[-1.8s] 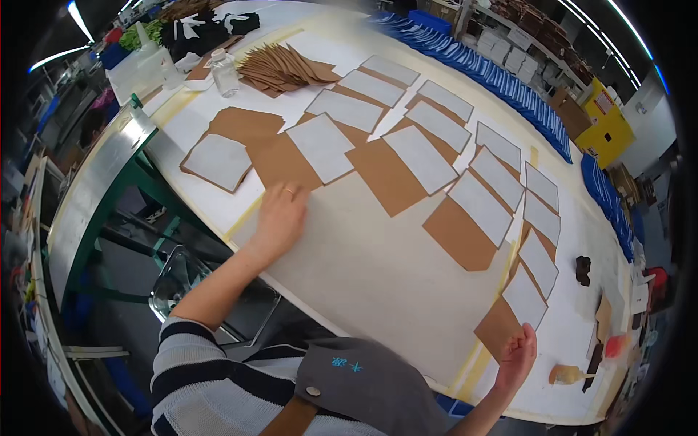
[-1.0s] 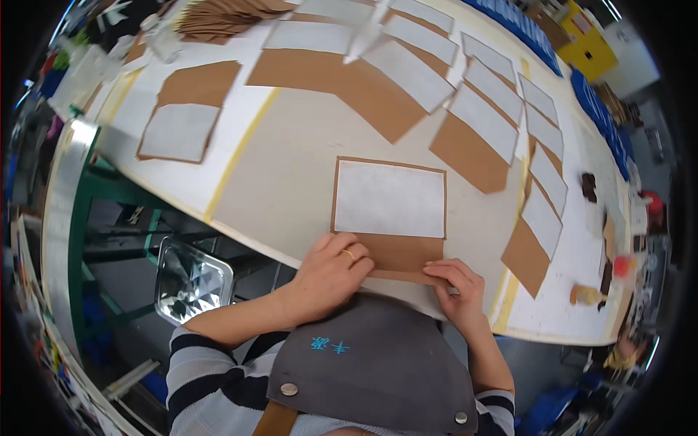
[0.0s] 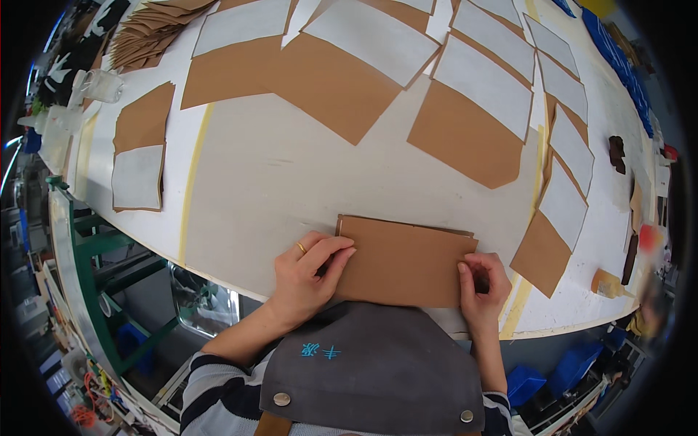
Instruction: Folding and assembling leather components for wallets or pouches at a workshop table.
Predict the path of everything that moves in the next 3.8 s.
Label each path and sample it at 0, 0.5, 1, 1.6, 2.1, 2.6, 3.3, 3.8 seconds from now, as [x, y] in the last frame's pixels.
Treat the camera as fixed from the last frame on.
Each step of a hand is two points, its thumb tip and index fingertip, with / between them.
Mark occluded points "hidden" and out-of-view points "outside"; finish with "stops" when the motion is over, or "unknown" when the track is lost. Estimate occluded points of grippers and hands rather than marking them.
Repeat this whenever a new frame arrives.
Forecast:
left hand: [347, 250]/[347, 242] [346, 254]/[348, 243] [336, 254]/[339, 243] [338, 254]/[346, 243] [376, 276]/[395, 230] [364, 260]/[390, 225] [324, 287]/[355, 229] [316, 291]/[352, 228]
right hand: [460, 263]/[467, 260] [465, 265]/[466, 259] [457, 265]/[458, 257] [461, 268]/[460, 256] [455, 269]/[447, 236] [451, 265]/[449, 236] [451, 301]/[456, 240] [459, 302]/[461, 244]

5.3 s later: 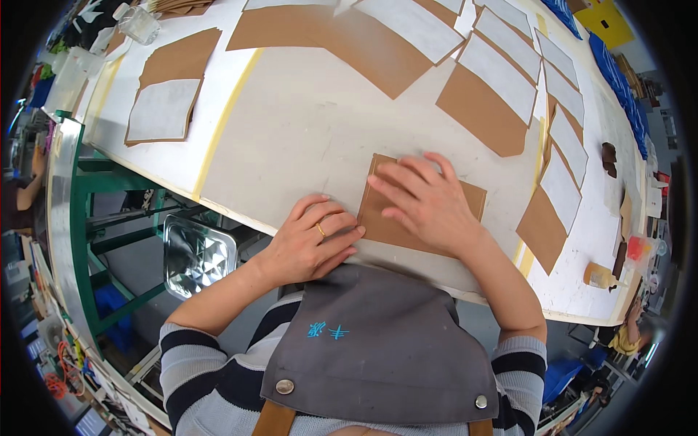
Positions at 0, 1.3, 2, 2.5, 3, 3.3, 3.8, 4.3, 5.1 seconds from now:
brown leather piece with white lining: [420, 210] [269, 144] stops
brown leather piece with white lining: [284, 15] [287, 13] [426, 208] [435, 229] [434, 219] [435, 217] [429, 214] [432, 217] [436, 217]
left hand: [347, 250]/[362, 231] [269, 52]/[273, 43] [421, 270]/[441, 265] [376, 243]/[385, 236] [373, 198]/[377, 186] [378, 202]/[386, 192] [364, 198]/[374, 186] [370, 203]/[383, 188] [397, 216]/[425, 182]
right hand: [384, 216]/[377, 186] [419, 214]/[427, 177] [459, 254]/[458, 240] [466, 277]/[466, 260] [476, 237]/[485, 222] [477, 239]/[480, 226] [468, 236]/[472, 221] [471, 239]/[477, 219] [468, 233]/[463, 197]

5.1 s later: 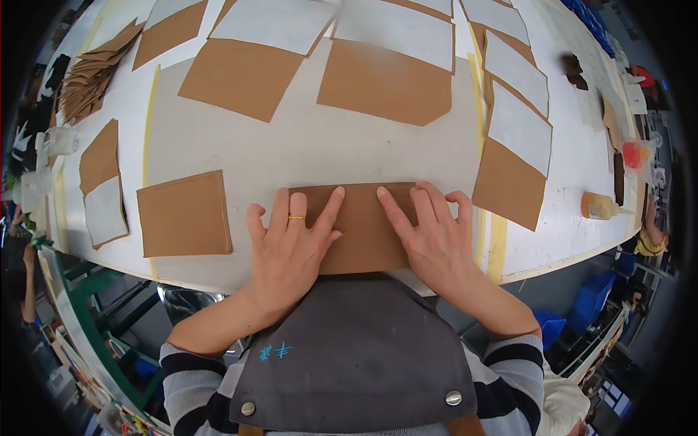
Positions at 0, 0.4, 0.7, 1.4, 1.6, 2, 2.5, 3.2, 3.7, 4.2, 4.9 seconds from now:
brown leather piece with white lining: [362, 228] [356, 231] [353, 231] [352, 223] [350, 227] [350, 233] [353, 218] [350, 238] [189, 222] [172, 229] [172, 229]
left hand: [328, 234]/[340, 192] [297, 267]/[302, 208] [284, 277]/[290, 208] [304, 282]/[303, 266] [304, 282]/[302, 266] [317, 274]/[319, 244] [383, 244]/[414, 210] [307, 217]/[300, 189] [155, 211]/[153, 202] [310, 236]/[315, 232] [314, 251]/[311, 246]
right hand: [412, 226]/[391, 192] [414, 258]/[412, 198] [424, 265]/[412, 197] [325, 270]/[300, 244] [320, 239]/[298, 212] [433, 248]/[440, 200] [398, 292]/[408, 256] [381, 270]/[382, 212] [369, 277]/[351, 222] [384, 258]/[357, 229] [383, 266]/[357, 245]

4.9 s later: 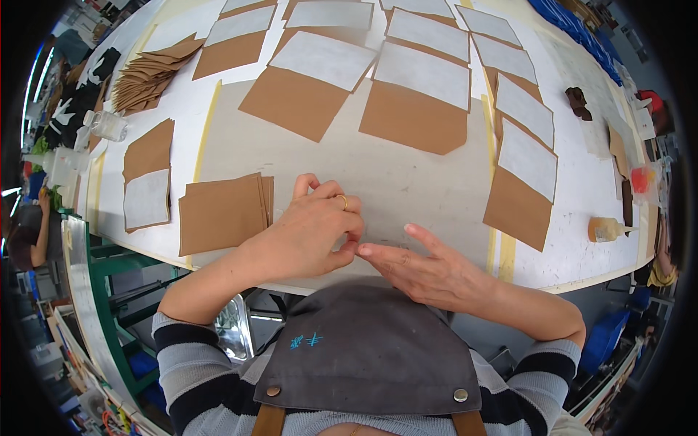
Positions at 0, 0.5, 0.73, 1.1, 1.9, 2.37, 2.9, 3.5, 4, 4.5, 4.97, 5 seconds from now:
left hand: [346, 250]/[345, 244] [335, 232]/[326, 237] [347, 242]/[349, 238] [350, 248]/[349, 251] [350, 257]/[354, 258] [380, 243]/[388, 234] [380, 237]/[387, 228] [375, 238]/[374, 233] [367, 222]/[371, 222] [259, 276]/[242, 271] [242, 63]/[242, 57] [240, 57]/[239, 52]
right hand: [405, 271]/[383, 250] [409, 271]/[393, 253] [404, 273]/[396, 253] [405, 275]/[398, 255] [399, 284]/[376, 271] [413, 237]/[408, 195] [399, 236]/[407, 189] [407, 230]/[404, 197] [423, 214]/[408, 189] [456, 193]/[443, 171] [448, 209]/[436, 186] [447, 208]/[435, 186]

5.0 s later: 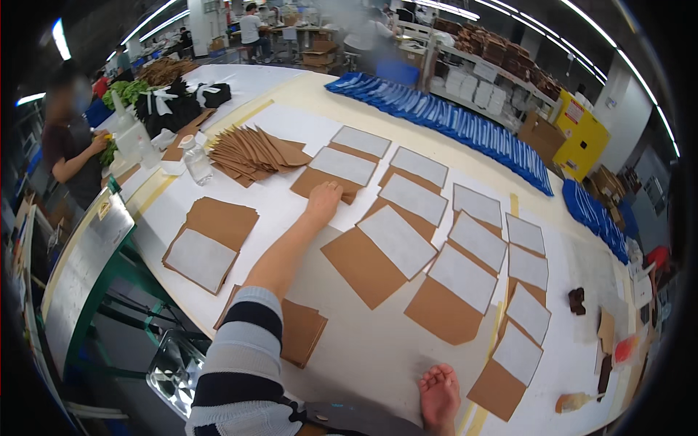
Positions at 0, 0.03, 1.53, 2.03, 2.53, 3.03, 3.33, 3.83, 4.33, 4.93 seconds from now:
brown leather piece with white lining: [336, 174] [333, 173] [398, 383] [398, 384] [395, 384] [395, 386] [393, 385] [397, 388] [394, 386] [391, 384]
left hand: [337, 200]/[339, 195] [337, 195]/[339, 190] [355, 372]/[358, 364] [355, 374]/[364, 365] [349, 372]/[355, 363] [353, 376]/[359, 366] [351, 378]/[361, 364] [368, 383]/[393, 362] [332, 392]/[368, 359] [324, 390]/[363, 355]
right hand: [446, 383]/[443, 364] [446, 381]/[442, 364] [432, 401]/[434, 391] [436, 401]/[437, 391] [428, 400]/[431, 389] [431, 402]/[436, 388] [429, 404]/[434, 386] [425, 397]/[423, 372] [428, 421]/[436, 378] [426, 419]/[437, 375]

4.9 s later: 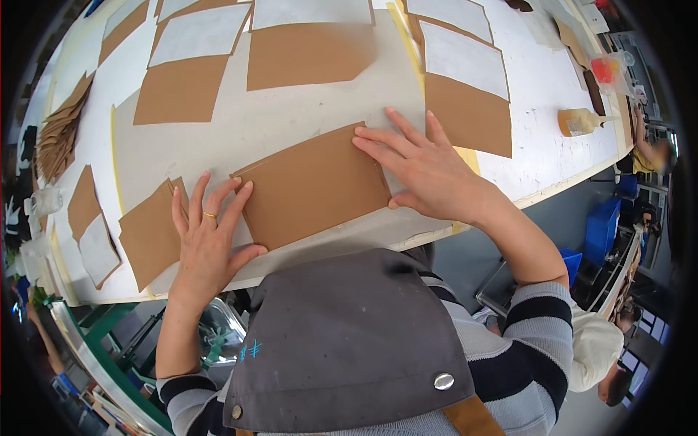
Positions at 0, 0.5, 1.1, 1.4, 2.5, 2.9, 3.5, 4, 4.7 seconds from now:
brown leather piece with white lining: [314, 186] [326, 180] [311, 180] [308, 188] [304, 184] [288, 201] [157, 213] stops
brown leather piece with white lining: hidden hidden hidden hidden hidden hidden [94, 35] [119, 16] [257, 194]
left hand: [257, 252]/[247, 184] [315, 206]/[318, 155] [350, 186]/[369, 144] [261, 160]/[265, 114] [282, 263]/[274, 239] [260, 224]/[213, 191] [122, 152]/[104, 138] [127, 22]/[127, 21] [290, 253]/[290, 238]
right hand: [398, 200]/[359, 138] [378, 231]/[375, 175] [379, 251]/[386, 193] [356, 227]/[346, 172] [289, 237]/[255, 194] [312, 172]/[298, 151] [305, 141]/[292, 111] [305, 144]/[290, 108] [382, 221]/[366, 211]

